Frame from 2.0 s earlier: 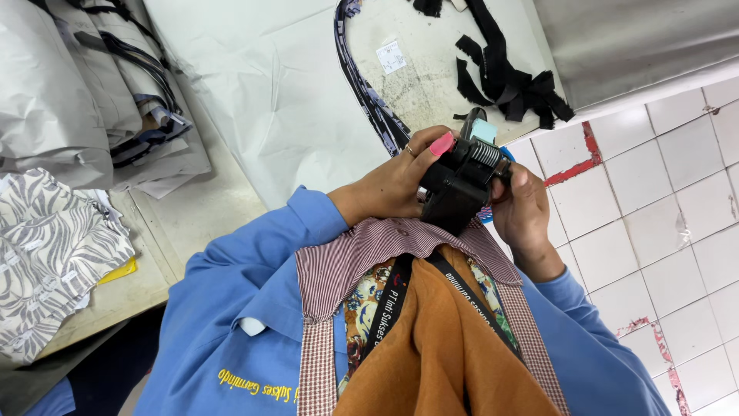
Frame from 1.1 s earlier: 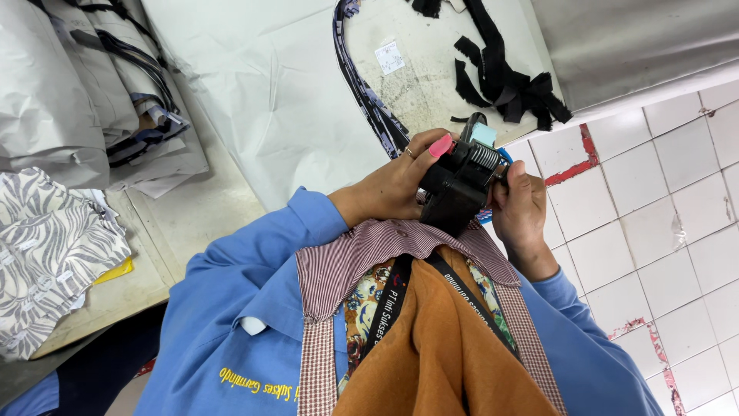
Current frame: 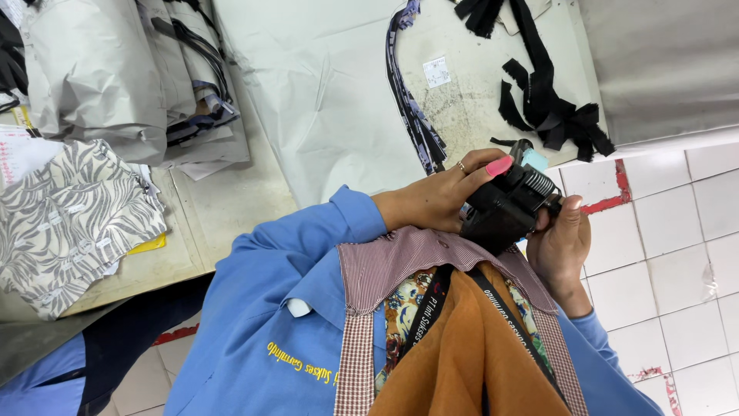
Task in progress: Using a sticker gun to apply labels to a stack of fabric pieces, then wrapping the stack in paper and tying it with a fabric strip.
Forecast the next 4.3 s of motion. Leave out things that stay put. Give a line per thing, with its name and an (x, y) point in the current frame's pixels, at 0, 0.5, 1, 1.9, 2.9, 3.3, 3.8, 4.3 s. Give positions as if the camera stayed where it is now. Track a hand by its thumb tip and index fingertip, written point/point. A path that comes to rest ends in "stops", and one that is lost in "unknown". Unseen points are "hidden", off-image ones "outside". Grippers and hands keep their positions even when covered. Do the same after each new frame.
black sticker gun: (508, 203) (505, 203) (501, 202) (497, 200) (495, 197) (494, 195) (496, 192) (505, 189)
left hand: (494, 236)/(506, 169) (492, 236)/(502, 164) (491, 239)/(500, 162) (485, 239)/(493, 161) (485, 236)/(493, 159) (485, 236)/(491, 155) (486, 233)/(490, 150) (494, 228)/(499, 144)
right hand: (586, 206)/(543, 233) (577, 200)/(532, 232) (567, 199)/(529, 236) (551, 195)/(522, 231) (548, 191)/(528, 233) (543, 192)/(527, 222) (539, 199)/(536, 203) (570, 198)/(546, 205)

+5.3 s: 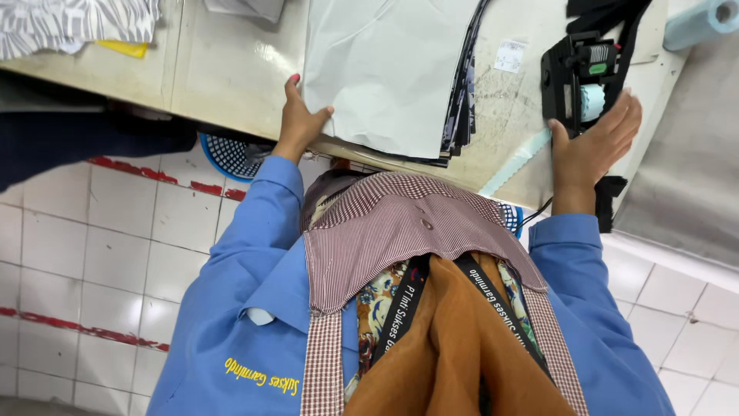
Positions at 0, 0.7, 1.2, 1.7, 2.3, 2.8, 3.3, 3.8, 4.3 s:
black sticker gun: (577, 90) (589, 101) stops
stack of dark floral fabric pieces: (460, 104) (412, 143) (410, 137) (408, 123) (364, 22) (384, 22) (398, 22) (366, 31) (366, 31)
large white paper sheet: (387, 72) (365, 72) (362, 63) (397, 6) outside outside stops
white tape roll: hidden hidden hidden outside outside outside outside (546, 35) (528, 96)
left hand: (332, 113)/(297, 80) (387, 154)/(379, 116) (398, 154)/(389, 111) (366, 120)/(400, 93) (337, 56)/(348, 22) (378, 82)/(385, 33) (405, 45)/outside (556, 39)/outside (490, 132)/(514, 46)
right hand: (553, 124)/(631, 99) (409, 132)/(406, 129) (402, 123)/(405, 124) (413, 131)/(407, 74) (401, 19)/outside outside outside (562, 80)/(583, 16) (582, 126)/(570, 68)

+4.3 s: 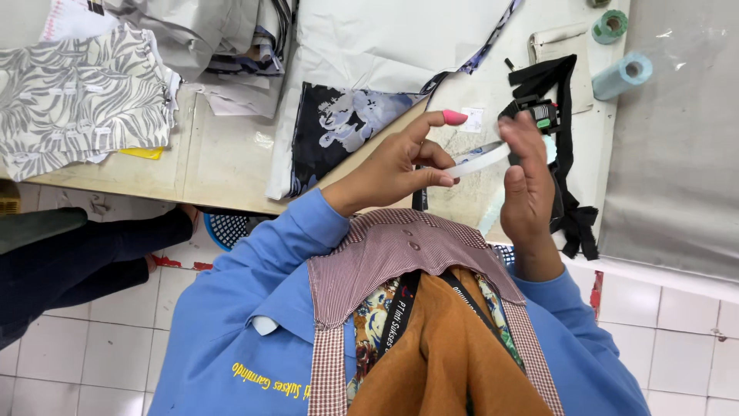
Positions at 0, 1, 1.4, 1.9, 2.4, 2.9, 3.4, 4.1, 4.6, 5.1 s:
white tape roll: (478, 159) (478, 164) (489, 166) (467, 161) (570, 37) (577, 29) stops
small piece of white tape: hidden hidden hidden hidden (432, 83) (483, 93) (475, 149) (483, 189) (481, 202) hidden
left hand: (455, 190)/(459, 126) (458, 182)/(464, 147) (465, 181)/(463, 155) (467, 169)/(452, 167) (428, 91)/(423, 94) (446, 101)/(471, 80) (465, 223)/(479, 160) (439, 188)/(480, 201) (449, 197)/(480, 215) (413, 139)/(439, 184)
right hand: (521, 177)/(503, 136) (446, 192)/(455, 190) (452, 192)/(464, 189) (466, 169)/(464, 181) (544, 38)/(559, 37) (490, 94)/(494, 85) (478, 167)/(475, 160) (483, 209)/(481, 203) (483, 217)/(479, 214) (509, 216)/(502, 218)

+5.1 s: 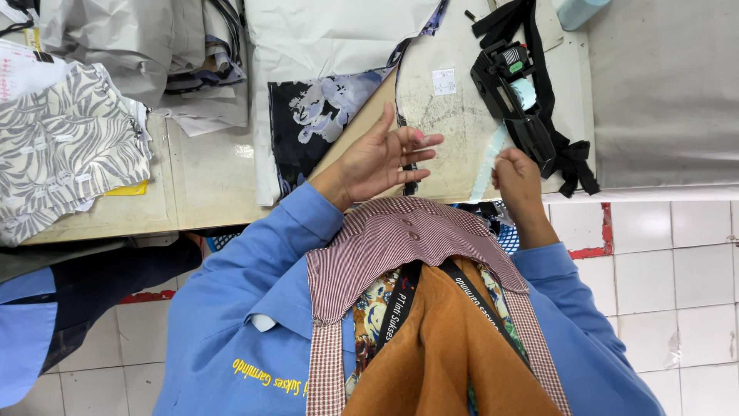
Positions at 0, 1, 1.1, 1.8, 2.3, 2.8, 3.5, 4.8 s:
black sticker gun: (514, 98) (510, 94) (509, 94) (418, 121) (391, 135) (427, 112) (380, 114) (386, 116)
stack of dark floral fabric pieces: (318, 116) (318, 117) (319, 115) (320, 116) (322, 113) (324, 135) (320, 144) (316, 141)
left hand: (384, 109)/(421, 149) (349, 160)/(328, 140) (338, 167)/(315, 149) (332, 151)/(317, 132) (314, 140)/(287, 123) (386, 170)/(376, 175) (353, 159)/(338, 152) (361, 176)/(352, 168)
right hand: (499, 166)/(493, 170) (510, 139)/(533, 136) (505, 129)/(528, 126) (445, 165)/(457, 156) (431, 166)/(432, 156) (447, 157)/(457, 155) (404, 162)/(415, 151) (410, 162)/(424, 150)

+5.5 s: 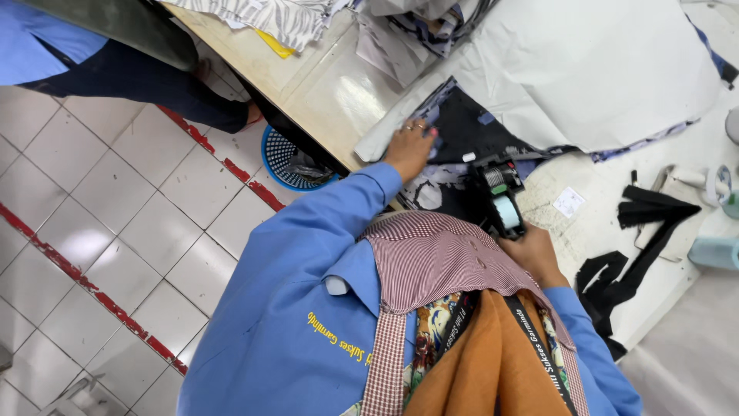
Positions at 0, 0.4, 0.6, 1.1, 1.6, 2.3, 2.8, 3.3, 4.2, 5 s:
black sticker gun: (499, 196) (487, 189) (513, 190) (515, 182) (509, 185) (491, 190) (500, 196) (503, 200) (494, 199) (475, 184)
left hand: (427, 150)/(435, 139) (428, 156)/(436, 143) (457, 197)/(458, 190) (454, 204)/(458, 197) (461, 200)/(463, 191) (432, 156)/(436, 144) (434, 161)/(445, 150) (445, 168)/(455, 155) (435, 157)/(443, 140) (436, 154)/(441, 137)
right hand: (495, 245)/(512, 245) (490, 242)/(507, 236) (505, 241)/(515, 230) (501, 235)/(519, 233) (497, 236)/(516, 231) (488, 241)/(505, 239) (491, 249)/(511, 246) (504, 253)/(517, 251) (489, 252)/(504, 253) (470, 236)/(479, 238)

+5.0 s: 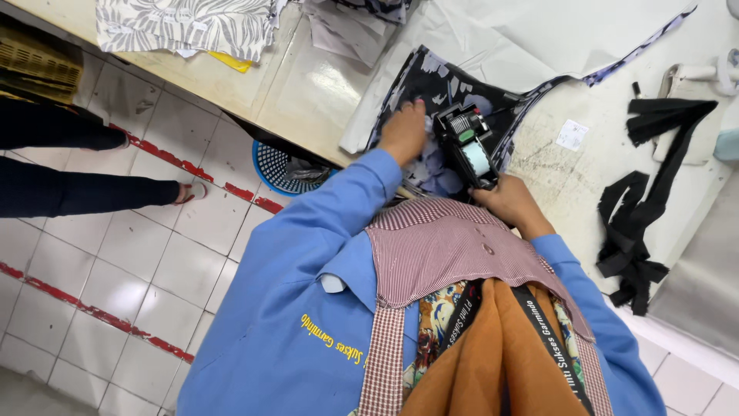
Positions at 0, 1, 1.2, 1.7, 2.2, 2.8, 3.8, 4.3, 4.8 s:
black sticker gun: (466, 144) (481, 154) (494, 139) (482, 134) (471, 140) (487, 158) (657, 174) stops
stack of dark floral fabric pieces: (445, 116) (444, 121) (429, 115) (428, 123) (430, 118) (445, 124) (446, 140) stops
small white paper tag: (570, 134) (570, 134) (570, 134) (570, 134) (570, 134) (570, 134) (570, 134) (474, 169) (491, 174)
left hand: (419, 126)/(419, 107) (409, 129)/(409, 120) (458, 187)/(454, 172) (446, 161)/(441, 145) (434, 146)/(425, 120) (413, 129)/(415, 107) (450, 186)/(453, 178) (483, 188)/(482, 155) (505, 170)/(502, 150)
right hand: (475, 200)/(485, 199) (488, 210)/(504, 206) (491, 194)/(506, 194) (484, 192)/(495, 191) (473, 196)/(488, 193) (490, 210)/(507, 207) (606, 141)/(616, 119) (491, 185)/(493, 181) (680, 147)/(688, 149)

